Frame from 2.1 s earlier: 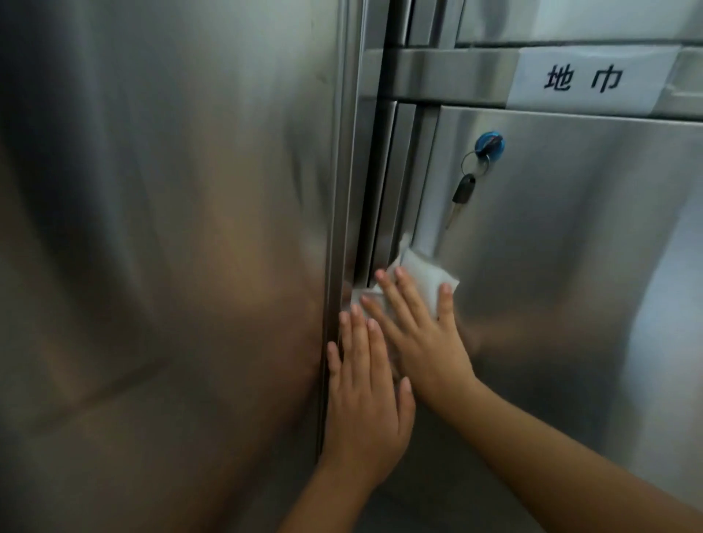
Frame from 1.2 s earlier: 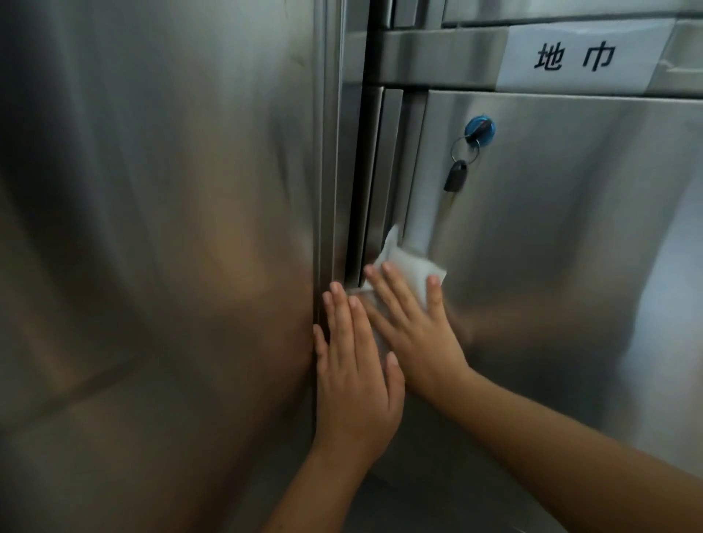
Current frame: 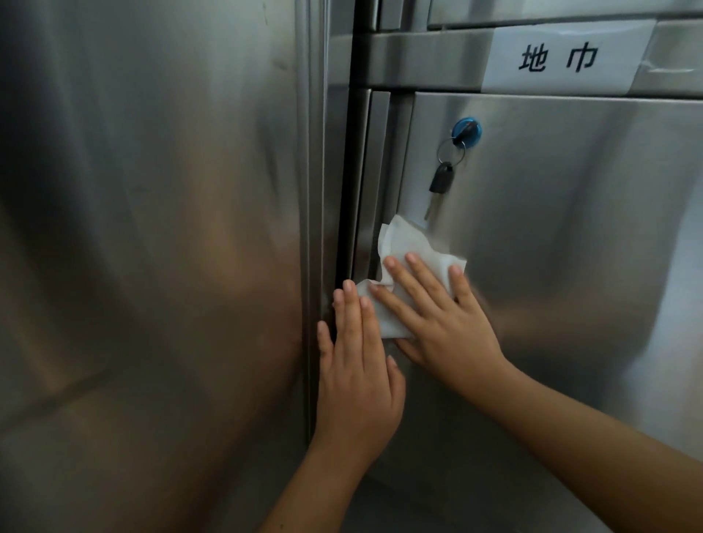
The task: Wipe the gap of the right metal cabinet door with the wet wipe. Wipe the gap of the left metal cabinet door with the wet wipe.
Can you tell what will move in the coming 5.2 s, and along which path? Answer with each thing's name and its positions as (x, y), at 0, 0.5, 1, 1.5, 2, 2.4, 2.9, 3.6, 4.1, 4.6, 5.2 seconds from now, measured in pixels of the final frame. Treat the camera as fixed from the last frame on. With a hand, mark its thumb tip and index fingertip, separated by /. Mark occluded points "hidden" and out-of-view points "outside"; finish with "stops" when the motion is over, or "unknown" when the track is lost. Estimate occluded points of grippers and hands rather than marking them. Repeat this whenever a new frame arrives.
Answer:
white wet wipe: (409, 273) (430, 265) (547, 71) outside hidden hidden hidden hidden hidden hidden hidden
left hand: (382, 351)/(359, 289) (418, 327)/(397, 254) (408, 225)/(389, 139) outside unknown
right hand: (392, 328)/(376, 271) (437, 311)/(411, 267) (426, 250)/(395, 236) outside unknown

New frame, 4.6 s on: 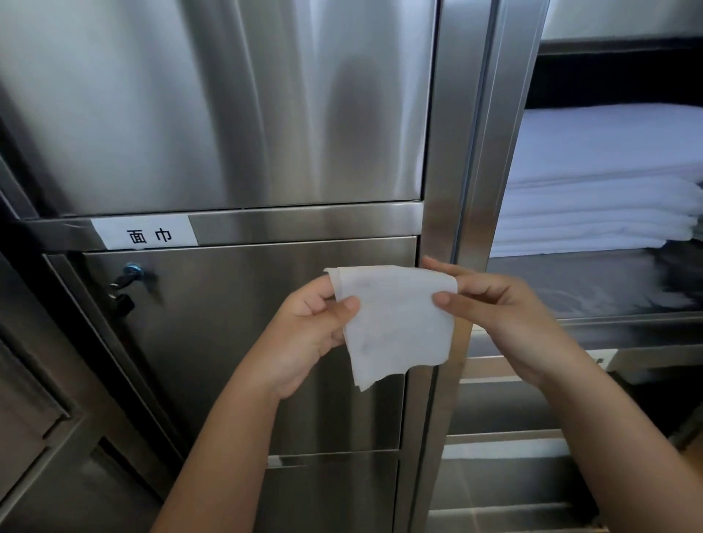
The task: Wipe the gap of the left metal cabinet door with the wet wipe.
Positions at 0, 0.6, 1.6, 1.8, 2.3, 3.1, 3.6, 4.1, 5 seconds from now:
white wet wipe: (395, 321) (397, 349) outside outside hidden hidden hidden hidden hidden
left hand: (358, 301)/(377, 279) (345, 328)/(382, 322) outside outside unknown
right hand: (432, 296)/(419, 291) (450, 305)/(432, 279) outside outside unknown

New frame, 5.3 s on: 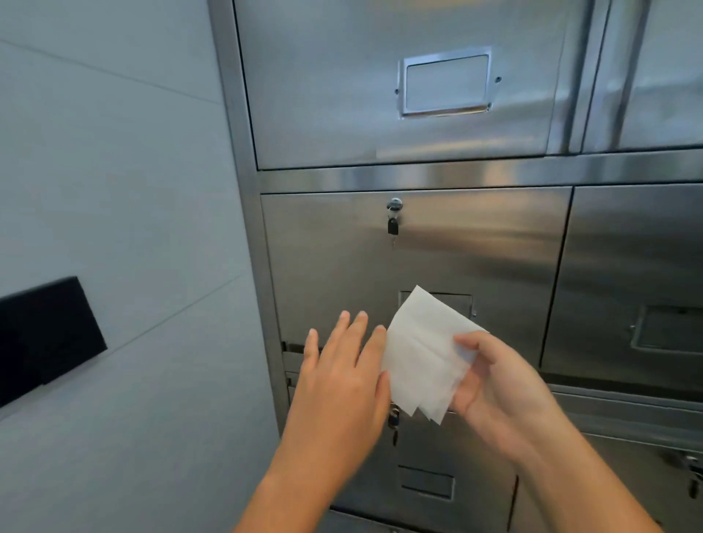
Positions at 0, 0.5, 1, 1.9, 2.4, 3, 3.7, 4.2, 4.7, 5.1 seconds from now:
white wet wipe: (428, 352) (438, 211) (498, 179) (690, 7) outside outside outside outside outside outside
left hand: (380, 371)/(377, 331) (401, 213)/(397, 189) (455, 180)/(456, 159) (549, 74)/(550, 42) (532, 54)/(532, 6) (552, 3)/outside (548, 8)/outside (547, 8)/outside (538, 6)/outside (533, 5)/outside
right hand: (445, 334)/(432, 325) (456, 201)/(442, 187) (507, 172)/(497, 156) outside (563, 25)/outside outside outside outside outside outside

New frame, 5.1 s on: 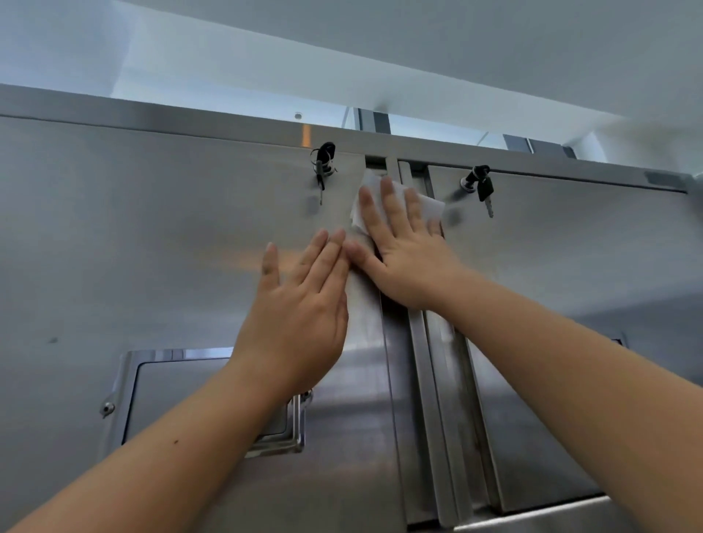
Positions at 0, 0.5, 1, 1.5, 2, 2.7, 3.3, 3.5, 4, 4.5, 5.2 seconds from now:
white wet wipe: (394, 207) (391, 203) (389, 220) (386, 200) (384, 184) (391, 218) (408, 294) (405, 268) (421, 360) (429, 442) (436, 439)
left hand: (339, 290)/(337, 244) (339, 288)/(337, 241) (340, 287)/(338, 241) (339, 289)/(338, 241) (337, 290)/(339, 242) (338, 291)/(338, 246) (334, 290)/(329, 242) (337, 303)/(332, 254) (351, 399)/(341, 332) (354, 399)/(339, 332) (356, 414)/(342, 347)
right hand: (347, 241)/(361, 184) (342, 229)/(355, 179) (339, 258)/(355, 196) (340, 227)/(349, 176) (335, 208)/(349, 161) (345, 250)/(355, 192) (360, 352)/(371, 266) (343, 310)/(369, 237) (363, 420)/(378, 328) (368, 522)/(384, 416) (373, 497)/(392, 390)

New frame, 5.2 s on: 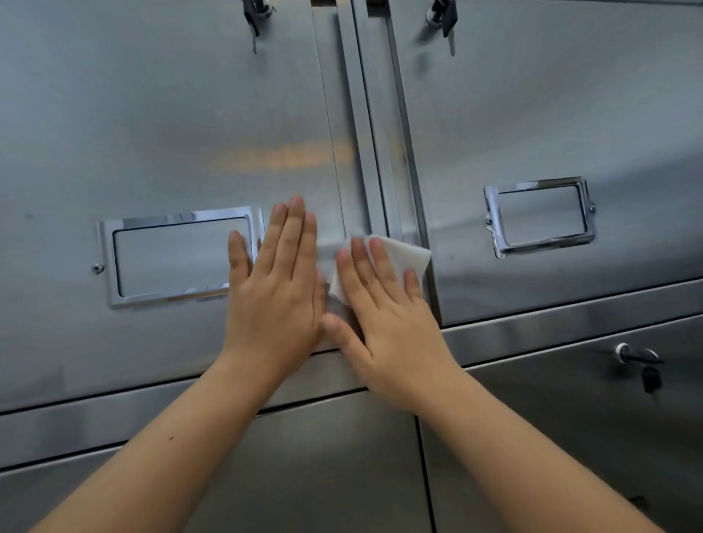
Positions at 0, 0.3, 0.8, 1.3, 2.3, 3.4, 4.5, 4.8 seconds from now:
white wet wipe: (379, 271) (379, 289) (378, 290) (375, 282) (458, 216) (399, 50) stops
left hand: (316, 262)/(300, 208) (315, 258)/(299, 205) (316, 258)/(300, 205) (315, 256)/(301, 207) (396, 226)/(377, 176) (355, 139)/(344, 88) (343, 147)/(329, 92) (340, 148)/(324, 93)
right hand: (323, 311)/(345, 239) (325, 338)/(344, 264) (311, 343)/(342, 261) (312, 334)/(339, 255) (424, 256)/(429, 187) (342, 72)/(360, 19) (346, 69)/(362, 14) (343, 63)/(361, 10)

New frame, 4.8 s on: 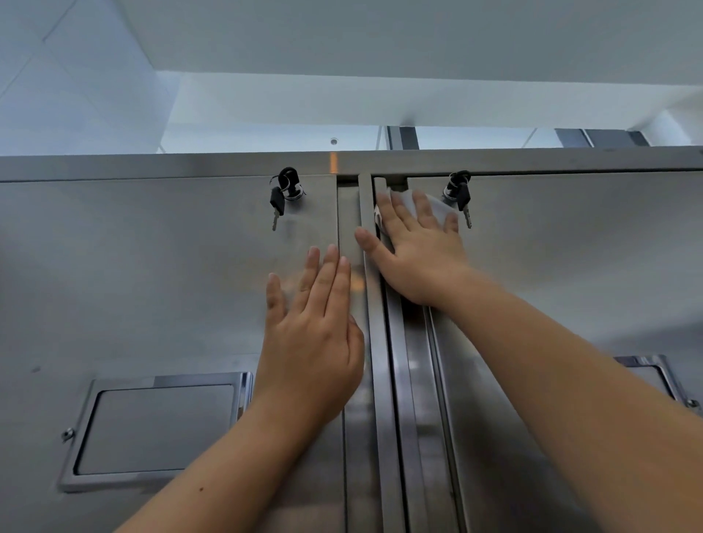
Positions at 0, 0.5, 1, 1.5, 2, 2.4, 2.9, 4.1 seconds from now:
white wet wipe: (415, 215) (415, 215) (428, 283) (445, 394) (457, 483) (455, 443) (458, 438) (455, 320)
left hand: (346, 311)/(338, 258) (342, 321)/(331, 267) (354, 358)/(342, 295) (353, 368)/(341, 305) stops
right hand: (359, 231)/(381, 189) (357, 232)/(380, 189) (364, 320)/(387, 250) (380, 475)/(398, 354) outside/(410, 446) (365, 524)/(405, 388) (366, 514)/(414, 379) (390, 362)/(424, 286)

